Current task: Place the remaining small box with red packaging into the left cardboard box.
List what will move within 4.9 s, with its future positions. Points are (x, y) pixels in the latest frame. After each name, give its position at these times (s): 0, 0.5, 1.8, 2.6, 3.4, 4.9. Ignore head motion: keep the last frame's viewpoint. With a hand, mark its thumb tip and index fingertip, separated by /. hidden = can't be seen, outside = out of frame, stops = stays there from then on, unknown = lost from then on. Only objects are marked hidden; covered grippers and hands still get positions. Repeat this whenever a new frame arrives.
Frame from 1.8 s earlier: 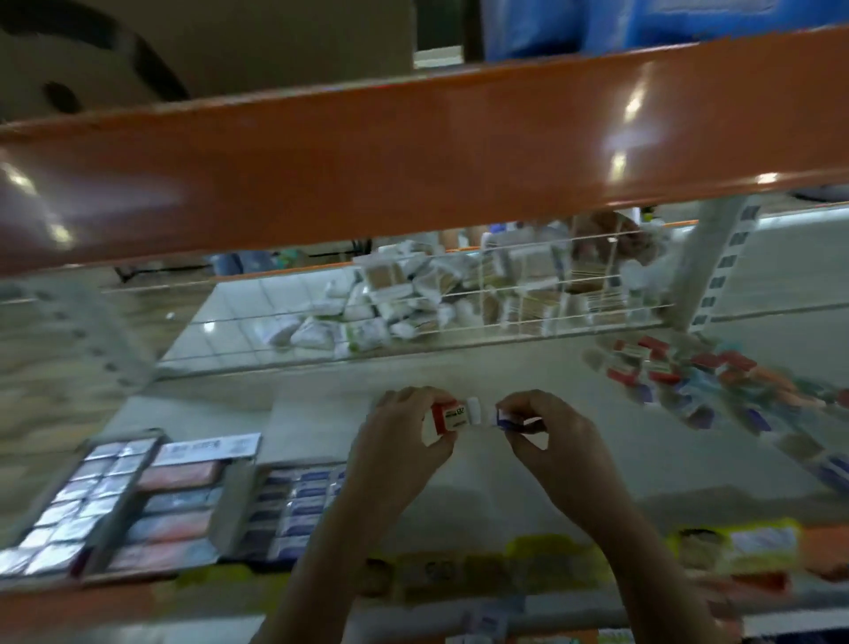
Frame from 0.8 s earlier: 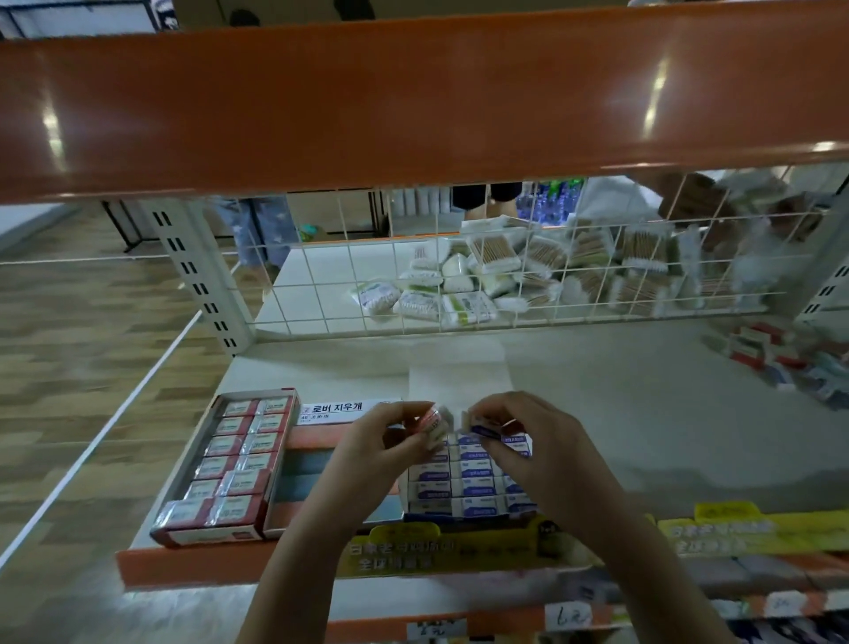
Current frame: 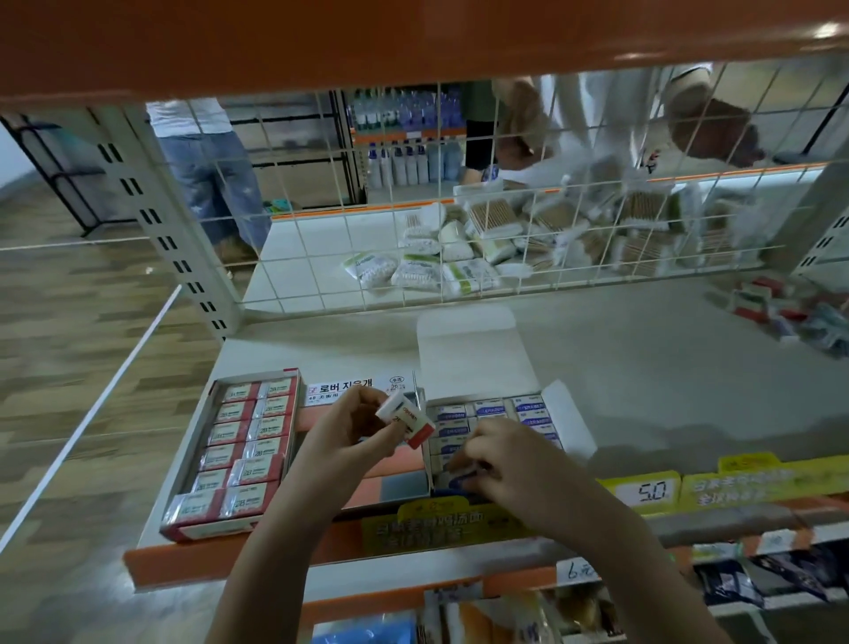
red and white eraser: (406, 418) (379, 436) (391, 441) (384, 441) (390, 443) (205, 475)
left hand: (407, 428)/(403, 412) (378, 449)/(378, 423) (392, 454)/(388, 432) (379, 448)/(378, 433) (386, 454)/(383, 437) (203, 460)/(215, 451)
right hand: (450, 468)/(436, 454) (460, 464)/(438, 466) (451, 459)/(438, 447) (449, 476)/(425, 462) (438, 459)/(429, 466) (275, 447)/(277, 440)

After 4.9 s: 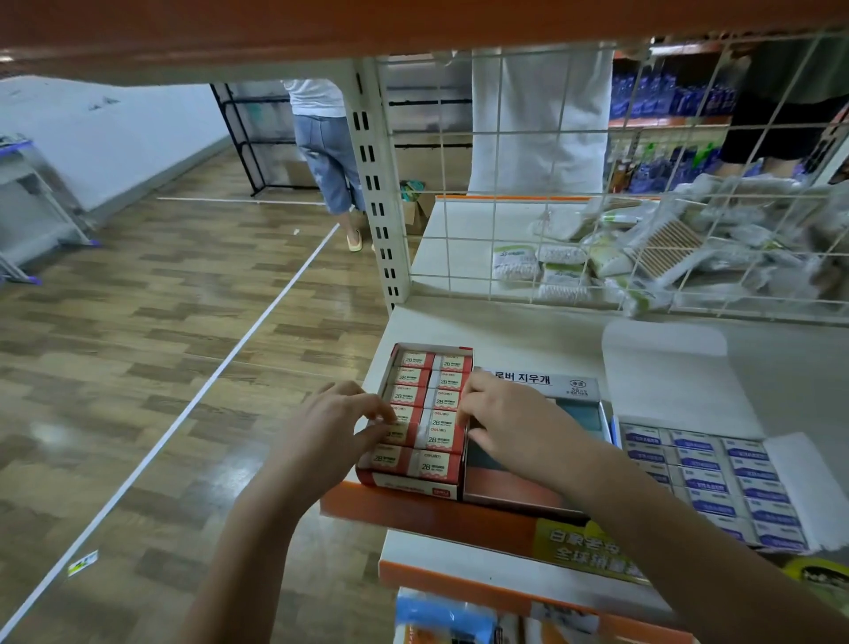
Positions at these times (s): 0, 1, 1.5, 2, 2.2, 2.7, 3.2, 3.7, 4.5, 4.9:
red and white eraser: hidden hidden hidden outside outside outside outside (648, 425) (575, 417) (508, 401)
blue and white eraser: hidden hidden hidden outside outside outside outside (733, 427) (654, 431) (647, 432)
left hand: (393, 416)/(399, 409) outside outside outside outside outside outside (628, 439)/(659, 410) (564, 433)/(579, 403) (498, 418)/(512, 384)
right hand: (456, 421)/(453, 414) outside outside outside outside outside outside (733, 430)/(710, 399) (653, 429)/(646, 413) (636, 407)/(623, 379)

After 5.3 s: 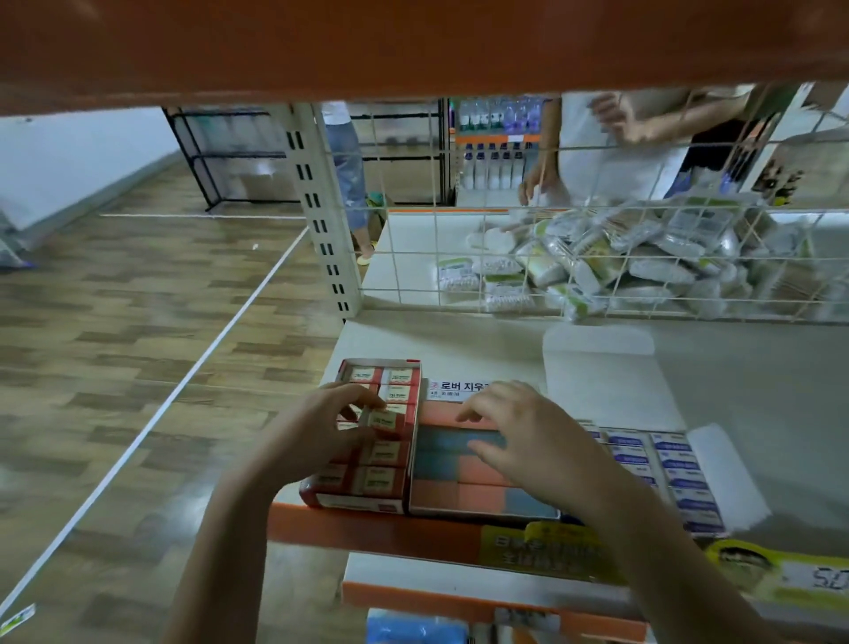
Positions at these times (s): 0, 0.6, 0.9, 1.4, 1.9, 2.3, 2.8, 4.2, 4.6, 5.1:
blue and white eraser: outside outside outside outside outside outside outside (593, 418) (647, 416) (680, 434)
blue and white eraser: outside outside outside outside outside outside outside (624, 432) (675, 441) hidden
left hand: (376, 431)/(389, 407) (405, 398)/(413, 389) (553, 346)/(550, 312) outside outside outside outside (580, 426)/(575, 405) (639, 416)/(635, 392) (679, 431)/(671, 410)
right hand: (456, 429)/(447, 406) (444, 414)/(436, 393) (560, 353)/(559, 316) outside outside outside outside (632, 425)/(617, 411) (674, 415)/(663, 378) (720, 424)/(705, 402)

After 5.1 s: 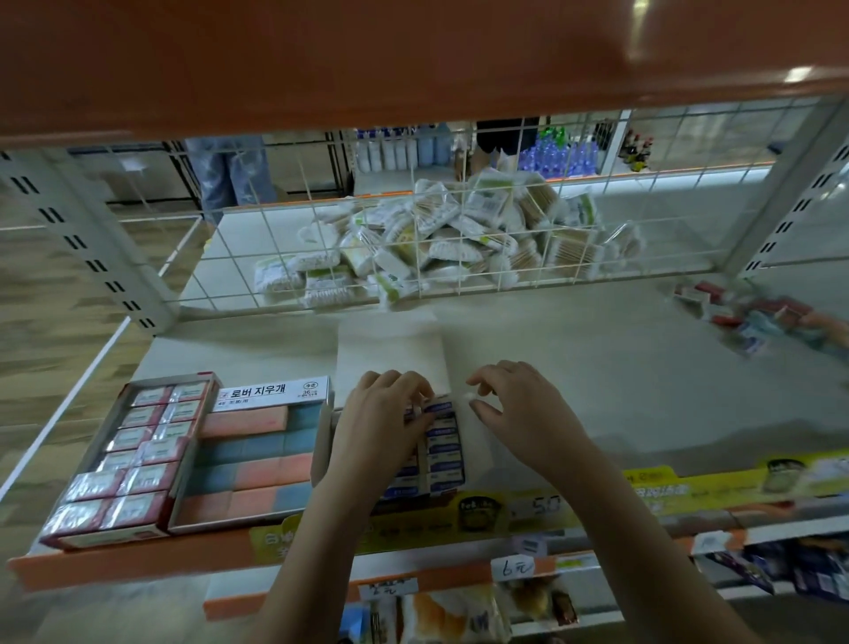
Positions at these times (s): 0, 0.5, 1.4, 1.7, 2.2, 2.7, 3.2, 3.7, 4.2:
red and white eraser: (722, 314) (722, 314) (722, 314) (722, 314) (722, 314) (722, 313) (691, 325) (559, 336) (304, 392)
light blue eraser: hidden hidden hidden hidden hidden (754, 310) (756, 318) (617, 336) (371, 376)
left hand: (436, 402)/(433, 384) (435, 390)/(435, 375) (447, 378)/(446, 361) (568, 317)/(564, 303) (712, 325)/(706, 304) (708, 311)/(705, 292) (689, 326)/(680, 305) (547, 346)/(543, 315) (295, 410)/(303, 370)
right hand: (467, 391)/(464, 372) (466, 390)/(458, 372) (468, 371)/(459, 363) (568, 339)/(559, 324) (777, 343)/(762, 326) (765, 324)/(757, 302) (750, 331)/(754, 304) (622, 352)/(628, 322) (371, 397)/(369, 361)

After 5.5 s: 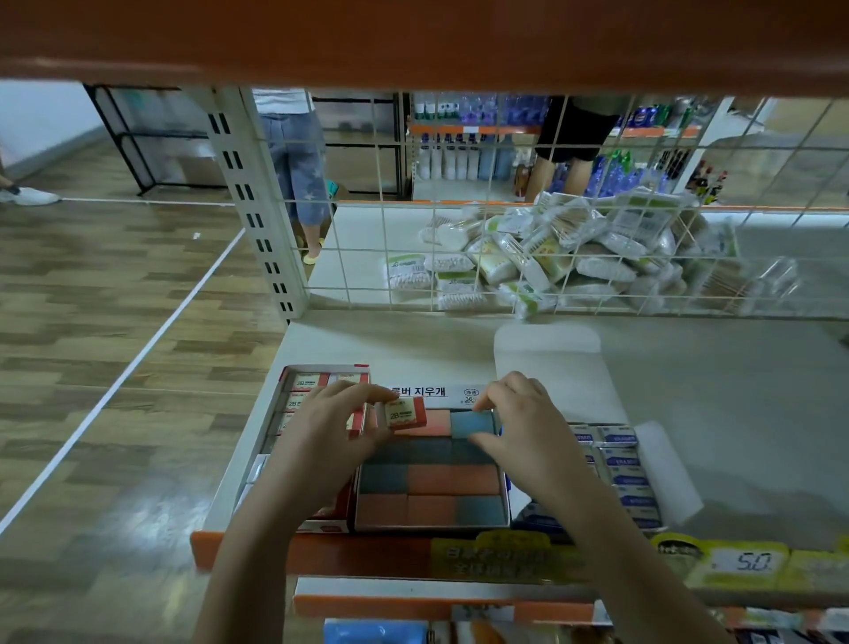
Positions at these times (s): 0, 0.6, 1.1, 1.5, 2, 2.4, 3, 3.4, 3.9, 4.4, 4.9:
red and white eraser: (399, 413) (316, 412) (289, 431) (289, 435) (286, 441) stops
blue and white eraser: hidden hidden hidden hidden hidden hidden outside outside outside outside (759, 352)
blue and white eraser: hidden hidden hidden hidden hidden hidden outside outside outside outside (814, 395)
left hand: (389, 420)/(400, 387) (304, 427)/(314, 390) (275, 441)/(290, 410) (285, 431)/(294, 417) (523, 364)/(521, 354) (844, 403)/(824, 378) outside outside outside outside (777, 369)/(766, 339)
right hand: (465, 420)/(468, 396) (439, 416)/(440, 395) (379, 448)/(378, 425) (357, 458)/(358, 440) (521, 377)/(520, 354) (820, 416)/(824, 394) outside outside outside outside (799, 397)/(792, 379)

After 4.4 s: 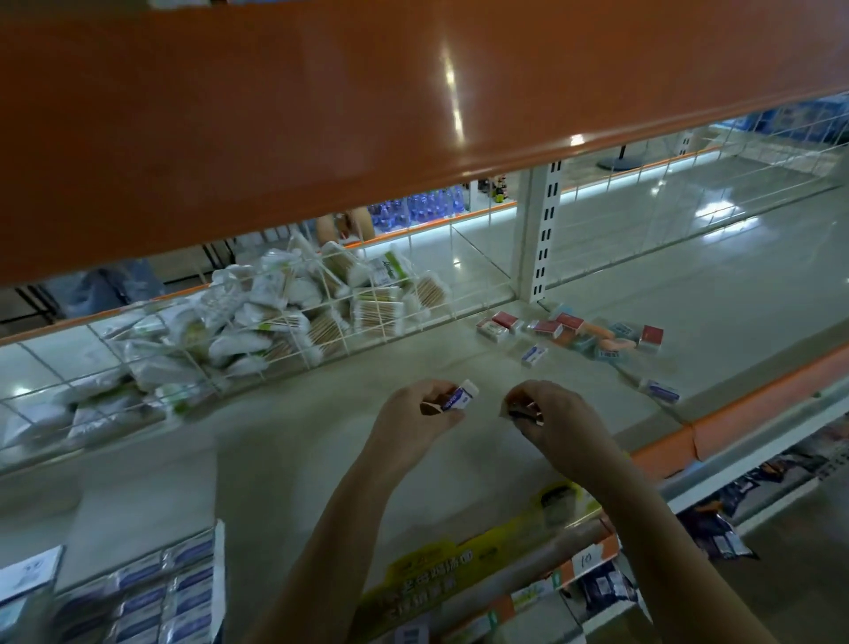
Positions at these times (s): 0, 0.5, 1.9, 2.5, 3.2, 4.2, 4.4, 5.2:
blue and white eraser: (459, 397) (244, 426) outside outside (62, 625) (113, 586) hidden hidden
blue and white eraser: (521, 412) (322, 440) (73, 614) (72, 626) hidden hidden hidden hidden
left hand: (463, 408)/(465, 385) (266, 435)/(249, 410) outside outside (79, 612)/(85, 589) (108, 592)/(124, 562) (139, 553)/(160, 515) (505, 368)/(499, 341)
right hand: (512, 412)/(502, 400) (312, 447)/(301, 433) (64, 629)/(59, 600) (43, 638)/(45, 601) (200, 560)/(204, 529) (202, 556)/(209, 532) (232, 534)/(233, 511) (545, 381)/(542, 360)

